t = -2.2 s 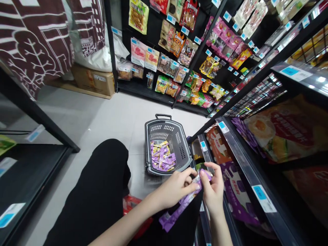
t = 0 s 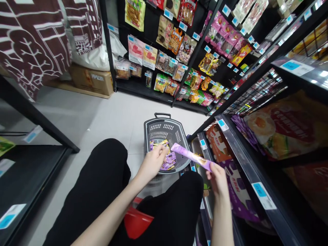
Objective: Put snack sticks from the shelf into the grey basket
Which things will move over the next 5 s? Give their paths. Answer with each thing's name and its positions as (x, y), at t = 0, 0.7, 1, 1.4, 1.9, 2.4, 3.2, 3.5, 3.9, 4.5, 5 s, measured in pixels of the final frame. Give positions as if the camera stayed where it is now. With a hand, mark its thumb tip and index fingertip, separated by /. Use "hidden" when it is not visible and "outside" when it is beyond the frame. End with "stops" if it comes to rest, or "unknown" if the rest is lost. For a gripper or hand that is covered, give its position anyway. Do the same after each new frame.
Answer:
purple snack stick: hidden hidden hidden (244, 137) (191, 169) (195, 172) (192, 169) (192, 169) (191, 165) (193, 161) (194, 160)
left hand: (168, 148)/(166, 156) (168, 150)/(168, 153) (171, 153)/(171, 156) (172, 155)/(172, 158) (183, 169)/(186, 151) (182, 166)/(186, 163) (183, 171)/(183, 170) (184, 165)/(170, 168) (181, 161)/(174, 150) (174, 158)/(180, 152) (174, 157)/(182, 149)
right hand: (207, 163)/(203, 168) (213, 137)/(210, 135) (248, 144)/(249, 144) (255, 145)/(252, 143) (211, 167)/(204, 168) (211, 183)/(210, 177) (207, 176)/(209, 179) (201, 174)/(207, 182) (203, 171)/(207, 165) (215, 163)/(213, 159) (216, 161)/(214, 158)

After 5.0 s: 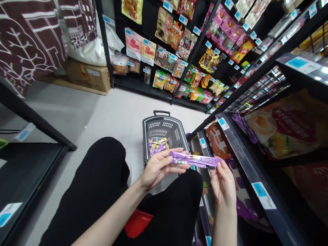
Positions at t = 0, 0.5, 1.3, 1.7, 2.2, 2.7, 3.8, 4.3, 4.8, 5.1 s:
purple snack stick: (195, 161) (189, 178) (194, 181) (191, 164) (187, 162) (180, 158) hidden hidden hidden hidden
purple snack stick: hidden hidden hidden hidden hidden hidden (245, 126) (216, 173) (208, 175) (206, 176)
left hand: (175, 158)/(183, 150) (191, 178)/(189, 183) (178, 214)/(198, 174) (174, 172)/(188, 160) (172, 151)/(172, 158) (156, 142)/(158, 139) (169, 150)/(171, 151) (180, 155)/(191, 160) (190, 175)/(184, 166) (191, 176)/(185, 167)
right hand: (217, 162)/(216, 158) (206, 165)/(205, 158) (215, 163)/(216, 157) (212, 169)/(209, 161) (207, 168)/(209, 175) (192, 158)/(190, 162) (250, 137)/(250, 132) (244, 182)/(245, 183) (236, 191)/(238, 196) (230, 183)/(236, 178)

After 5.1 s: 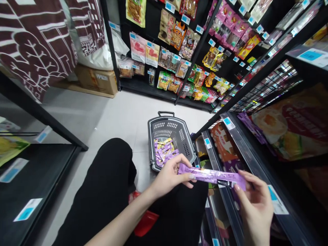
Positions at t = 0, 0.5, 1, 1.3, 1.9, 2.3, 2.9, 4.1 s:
purple snack stick: (212, 177) (206, 175) (197, 187) (200, 191) (205, 184) (204, 171) (188, 154) hidden
left hand: (196, 177)/(190, 168) (196, 175)/(189, 166) (198, 188)/(196, 195) (201, 200)/(199, 204) (184, 198)/(194, 176) (178, 163)/(185, 161) (169, 148)/(167, 155) (175, 158)/(175, 161)
right hand: (237, 185)/(243, 180) (229, 184)/(227, 183) (208, 186)/(215, 184) (219, 187)/(218, 183) (238, 190)/(230, 182) (233, 185)/(230, 180) (203, 155)/(200, 158) (255, 139)/(257, 138)

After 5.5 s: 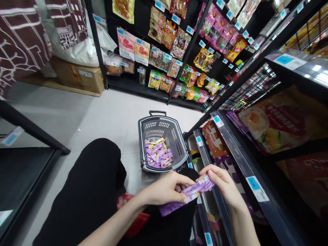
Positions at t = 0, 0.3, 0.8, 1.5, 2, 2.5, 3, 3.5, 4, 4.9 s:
purple snack stick: (188, 195) (198, 184) (196, 167) (184, 150) hidden hidden hidden hidden hidden hidden
purple snack stick: hidden hidden hidden hidden hidden hidden (244, 128) (190, 174) (192, 179) (185, 195)
left hand: (189, 205)/(200, 193) (183, 194)/(196, 177) (169, 167)/(182, 162) (160, 147)/(156, 158) (160, 149)/(158, 154) (166, 154)/(166, 157) (168, 156)/(171, 155) (180, 178)/(184, 165) (177, 179)/(183, 174) (175, 206)/(190, 193)
right hand: (207, 171)/(200, 175) (220, 164)/(215, 164) (229, 175)/(220, 168) (201, 154)/(202, 163) (222, 136)/(221, 137) (250, 143)/(251, 141) (248, 141)/(251, 139) (208, 181)/(204, 172) (203, 186)/(203, 186) (211, 196)/(205, 189)

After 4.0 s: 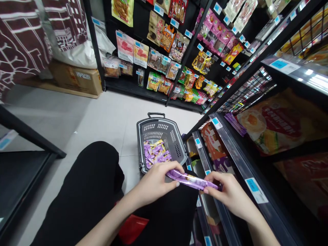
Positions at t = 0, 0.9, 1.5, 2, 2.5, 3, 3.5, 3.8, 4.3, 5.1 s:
purple snack stick: (192, 182) (185, 198) (186, 187) (181, 156) (181, 158) hidden hidden hidden hidden hidden
purple snack stick: hidden hidden hidden hidden hidden hidden hidden (235, 127) (225, 147) (190, 182)
left hand: (178, 182)/(183, 177) (175, 210)/(190, 196) (149, 208)/(168, 185) (165, 149)/(170, 153) (165, 150)/(166, 146) (161, 149)/(160, 149) (170, 155)/(170, 155) (171, 156)/(171, 156) (171, 155)/(173, 152) (179, 176)/(182, 170)
right hand: (203, 189)/(203, 189) (212, 198)/(205, 191) (226, 187)/(212, 177) (203, 157)/(200, 161) (203, 154)/(202, 162) (190, 152)/(188, 153) (238, 134)/(238, 132) (238, 136)/(238, 135) (240, 154)/(234, 154) (206, 193)/(203, 185)

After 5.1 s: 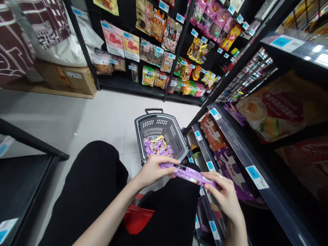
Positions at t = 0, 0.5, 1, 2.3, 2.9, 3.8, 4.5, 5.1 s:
purple snack stick: (189, 175) (186, 171) (190, 177) (179, 185) (190, 182) (198, 183) (189, 182) (175, 157)
left hand: (177, 169)/(180, 164) (178, 163)/(178, 160) (174, 165)/(176, 163) (178, 160)/(178, 152) (193, 182)/(193, 188) (171, 190)/(181, 177) (176, 201)/(176, 194) (163, 153)/(161, 153)
right hand: (206, 184)/(202, 176) (210, 178)/(205, 175) (219, 177)/(215, 170) (184, 188)/(181, 189) (203, 172)/(203, 173) (221, 186)/(220, 185) (205, 167)/(210, 157) (191, 158)/(194, 156)

